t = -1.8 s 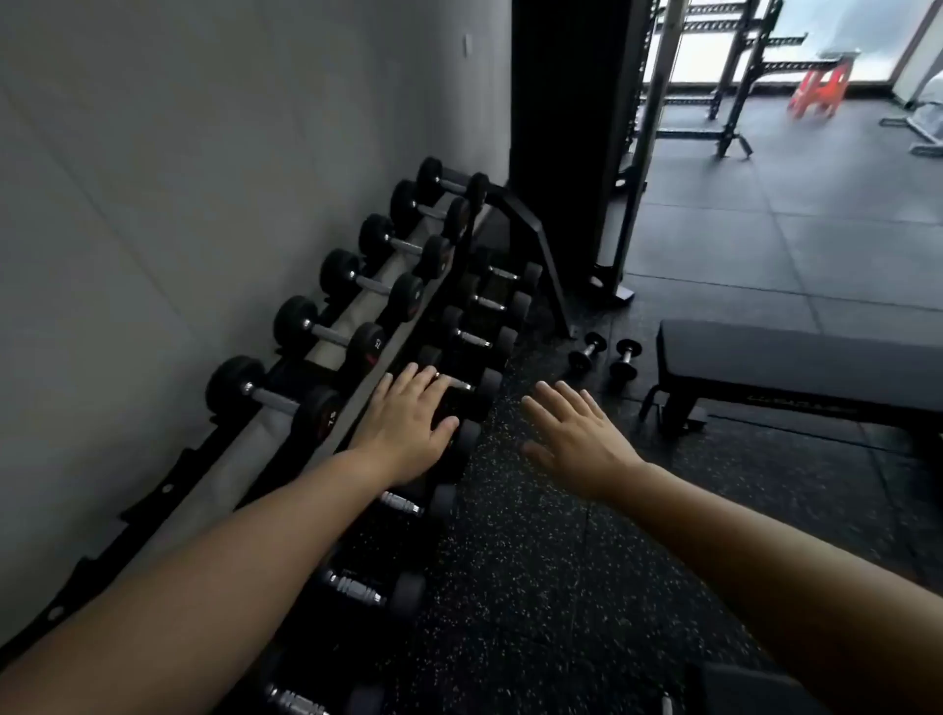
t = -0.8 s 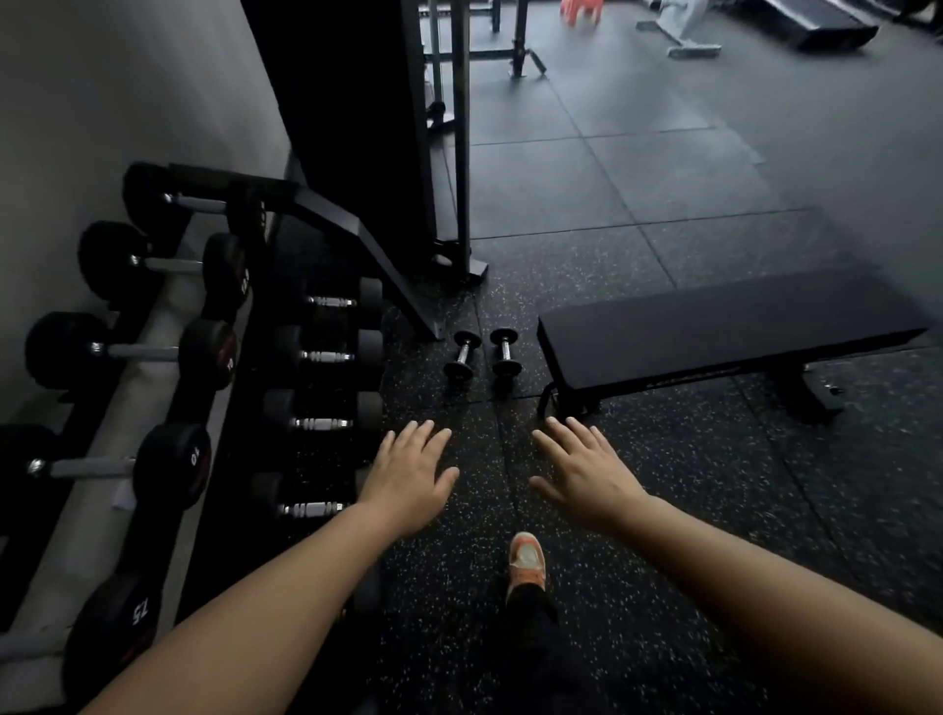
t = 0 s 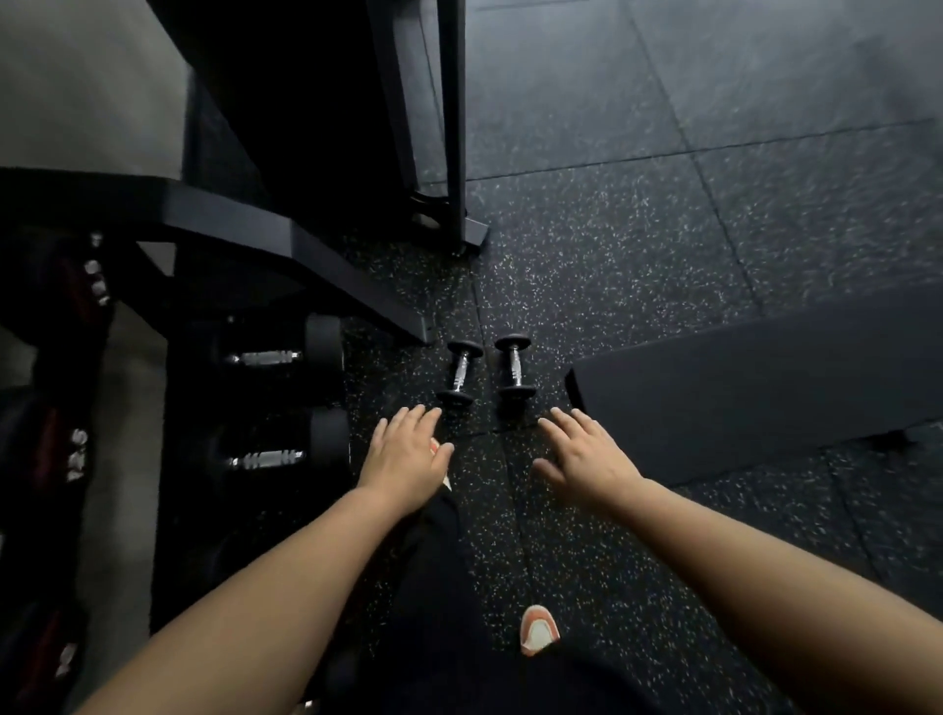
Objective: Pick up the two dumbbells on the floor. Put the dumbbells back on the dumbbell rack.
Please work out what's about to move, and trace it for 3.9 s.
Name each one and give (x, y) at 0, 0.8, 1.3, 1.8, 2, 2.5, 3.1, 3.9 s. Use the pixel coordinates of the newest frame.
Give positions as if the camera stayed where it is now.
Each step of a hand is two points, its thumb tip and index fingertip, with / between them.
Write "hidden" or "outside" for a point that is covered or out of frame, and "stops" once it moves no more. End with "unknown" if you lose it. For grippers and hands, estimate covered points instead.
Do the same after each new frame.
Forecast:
small thin-plate black dumbbell: (461, 372) (461, 372) (461, 371) (459, 367) (458, 359) (441, 332) (369, 457) outside
small thin-plate black dumbbell: (514, 366) (514, 366) (514, 366) (512, 361) (511, 351) (509, 297) (419, 334) outside
left hand: (449, 438)/(434, 402) (470, 368)/(457, 359) (472, 355)/(467, 366) (467, 349)/(466, 362) (466, 339)/(466, 353) (438, 297)/(446, 319) (317, 421)/(360, 430) outside
right hand: (535, 457)/(543, 414) (492, 370)/(507, 360) (502, 356)/(514, 362) (501, 349)/(509, 358) (499, 338)/(506, 346) (486, 277)/(497, 290) (370, 335)/(398, 338) outside

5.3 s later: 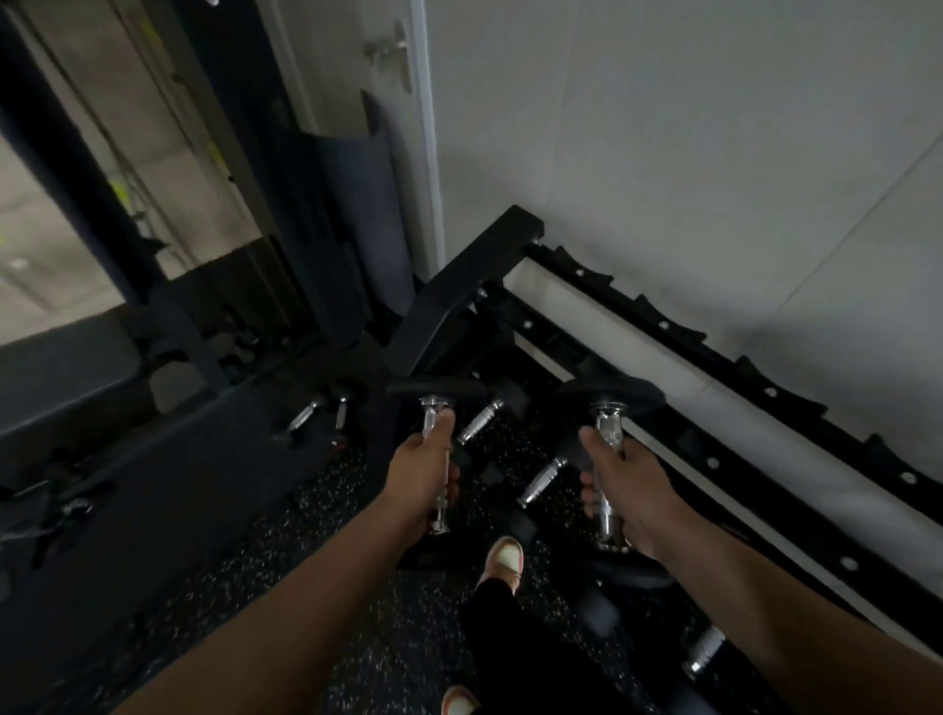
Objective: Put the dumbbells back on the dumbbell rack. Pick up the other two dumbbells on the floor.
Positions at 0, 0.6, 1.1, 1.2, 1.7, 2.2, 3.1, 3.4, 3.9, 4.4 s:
small thin-plate black dumbbell: (435, 472) (480, 320) (530, 287) (537, 283) (551, 279) (552, 289) (551, 293) (551, 282) stops
small thin-plate black dumbbell: (610, 479) (595, 334) (618, 315) (619, 311) (621, 304) (633, 318) (641, 335) (641, 325) (625, 313) hidden
left hand: (448, 410)/(451, 447) (503, 276)/(496, 309) (558, 264)/(550, 282) (564, 259)/(555, 280) (583, 251)/(570, 278) (577, 269)/(564, 280) (579, 269)/(561, 282) (576, 265)/(556, 272) (436, 263)/(424, 259) (231, 314)/(219, 310)
right hand: (581, 427)/(583, 452) (585, 311)/(585, 338) (618, 304)/(612, 326) (621, 302)/(614, 323) (626, 297)/(620, 314) (637, 310)/(634, 326) (644, 322)/(647, 343) (643, 319)/(651, 333) (571, 315)/(591, 315) (370, 299)/(394, 296)

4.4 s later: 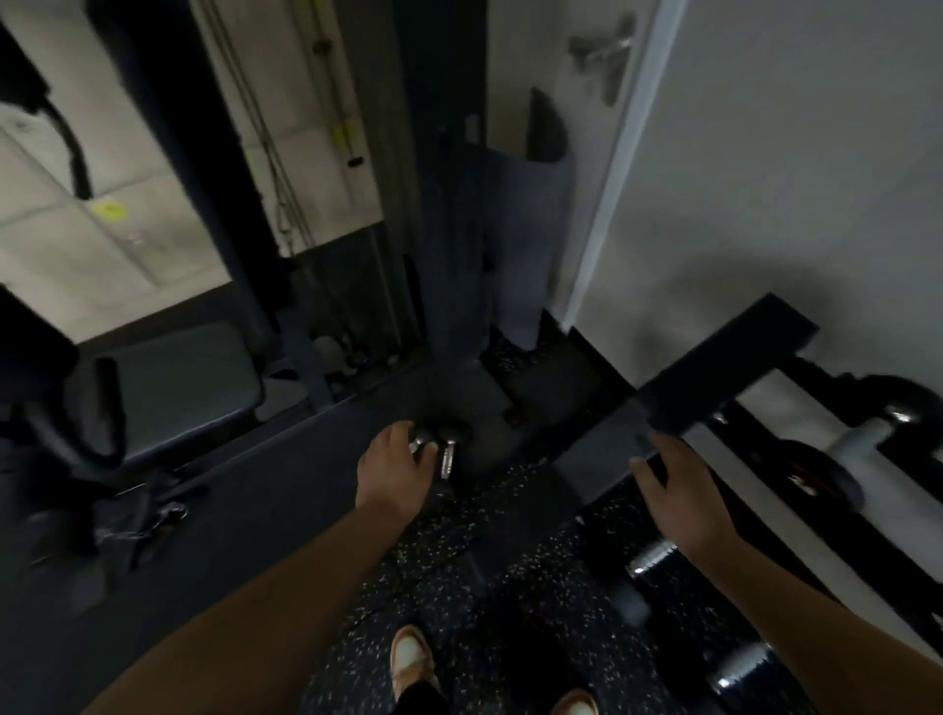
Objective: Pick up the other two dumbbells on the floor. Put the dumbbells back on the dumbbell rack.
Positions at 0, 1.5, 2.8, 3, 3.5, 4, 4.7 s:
thick-headed black dumbbell: (414, 448) (414, 448) (402, 452) (401, 443) (408, 416) (421, 408) (623, 606)
thick-headed black dumbbell: (448, 460) (448, 460) (449, 468) (449, 464) (464, 451) (508, 477) outside
left hand: (431, 442)/(408, 424) (419, 451)/(411, 448) (418, 439)/(411, 446) (417, 429)/(410, 438) (429, 403)/(419, 410) (459, 389)/(447, 406) (691, 600)/(657, 600)
right hand: (629, 460)/(646, 445) (441, 462)/(450, 470) (447, 446)/(457, 457) (447, 441)/(456, 455) (467, 424)/(472, 438) (524, 443)/(519, 464) outside

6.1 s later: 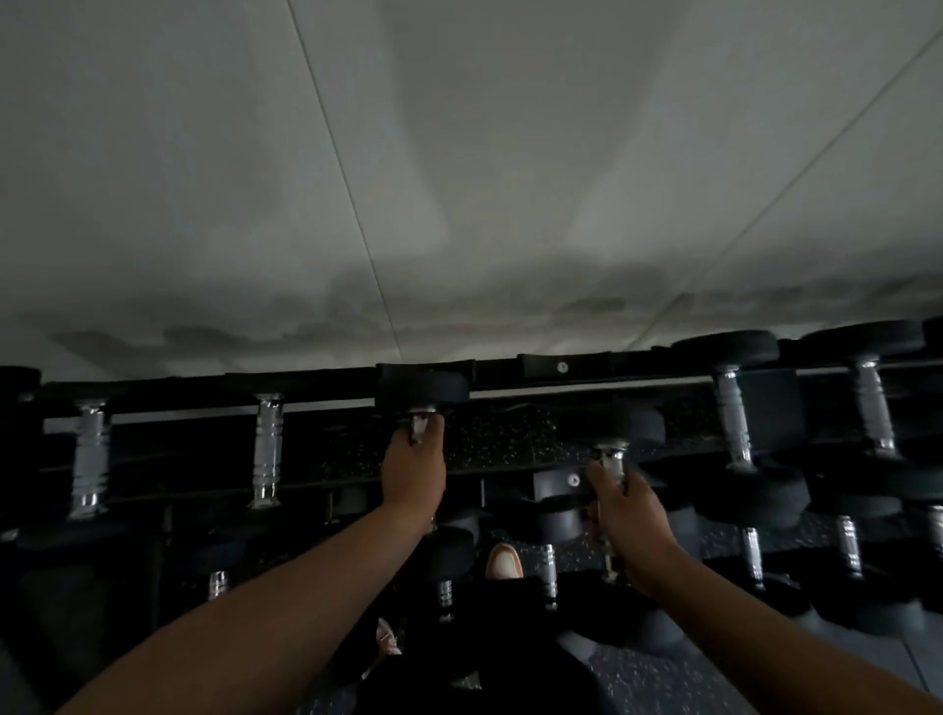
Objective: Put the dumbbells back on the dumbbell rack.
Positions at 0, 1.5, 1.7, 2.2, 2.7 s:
thick-headed black dumbbell: (423, 469) (429, 438) (429, 438) (429, 436) (420, 451)
thick-headed black dumbbell: (616, 513) (582, 424) (585, 424) (583, 427) (581, 438)
left hand: (440, 412)/(435, 433) (437, 391)/(418, 399) (439, 391)/(418, 401) (436, 397)/(426, 411) (381, 422)/(392, 444)
right hand: (590, 464)/(591, 482) (556, 392)/(569, 405) (559, 391)/(570, 406) (550, 400)/(577, 408) (507, 415)/(544, 394)

